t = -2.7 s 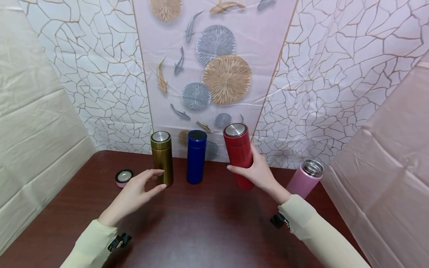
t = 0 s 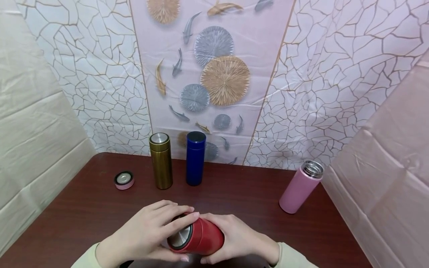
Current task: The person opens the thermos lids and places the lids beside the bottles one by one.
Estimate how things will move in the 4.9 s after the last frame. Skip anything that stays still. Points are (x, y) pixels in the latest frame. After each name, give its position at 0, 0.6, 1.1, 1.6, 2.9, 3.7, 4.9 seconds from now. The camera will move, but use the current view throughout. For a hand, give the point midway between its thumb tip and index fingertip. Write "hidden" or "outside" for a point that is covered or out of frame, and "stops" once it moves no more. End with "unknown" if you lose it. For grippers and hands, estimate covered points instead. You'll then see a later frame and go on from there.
red thermos bottle: (206, 238) (210, 240) (210, 234) (212, 228) (212, 234) stops
red thermos lid with steel top: (183, 235) (184, 235) (184, 229) (186, 224) (185, 234) (181, 226) (182, 232)
left hand: (198, 235) (201, 233) (200, 226) (200, 223) (196, 231) (191, 227) (194, 230)
right hand: (202, 238) (206, 242) (206, 235) (210, 225) (210, 232) stops

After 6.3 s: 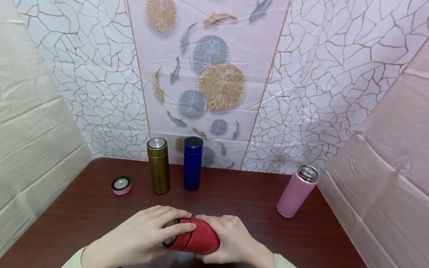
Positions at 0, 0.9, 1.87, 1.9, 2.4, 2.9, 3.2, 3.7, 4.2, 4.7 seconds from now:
red thermos lid with steel top: (176, 234) (178, 231) (180, 230) (179, 230) (178, 229) (176, 228) (176, 225) (177, 227) (177, 229) (175, 230)
left hand: (193, 238) (194, 231) (194, 234) (195, 234) (192, 231) (187, 230) (188, 226) (191, 228) (190, 231) (184, 232)

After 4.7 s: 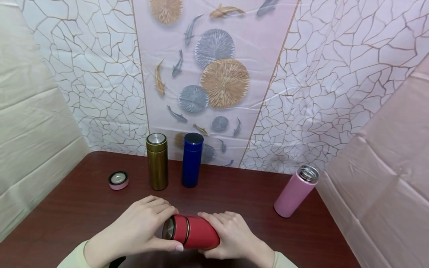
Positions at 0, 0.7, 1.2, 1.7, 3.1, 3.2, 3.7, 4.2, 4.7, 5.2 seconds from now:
left hand: (184, 231) (178, 232) (188, 232) (183, 230) (190, 227) (189, 227) (191, 231) (190, 230) (189, 225) (197, 227)

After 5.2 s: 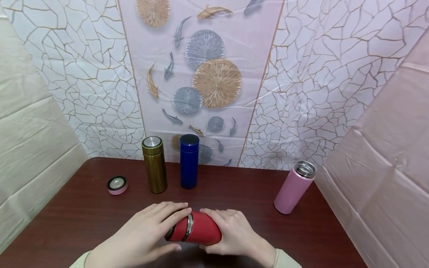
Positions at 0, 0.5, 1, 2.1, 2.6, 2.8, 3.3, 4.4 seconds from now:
red thermos lid with steel top: (176, 227) (177, 228) (173, 229) (154, 208) (121, 183) (115, 182) (99, 186) (94, 198)
left hand: (193, 228) (191, 228) (188, 228) (168, 208) (135, 183) (128, 182) (112, 183) (103, 195)

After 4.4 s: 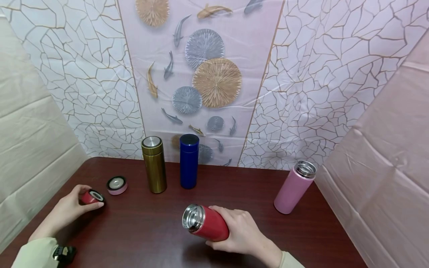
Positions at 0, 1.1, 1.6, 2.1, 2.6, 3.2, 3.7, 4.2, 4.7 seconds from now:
red thermos bottle: (211, 224) (211, 219) (217, 202) (237, 183) (246, 181) (250, 180) (255, 178) stops
right hand: (212, 224) (213, 219) (217, 201) (235, 181) (245, 178) (249, 174) (256, 170) (256, 170) (263, 166)

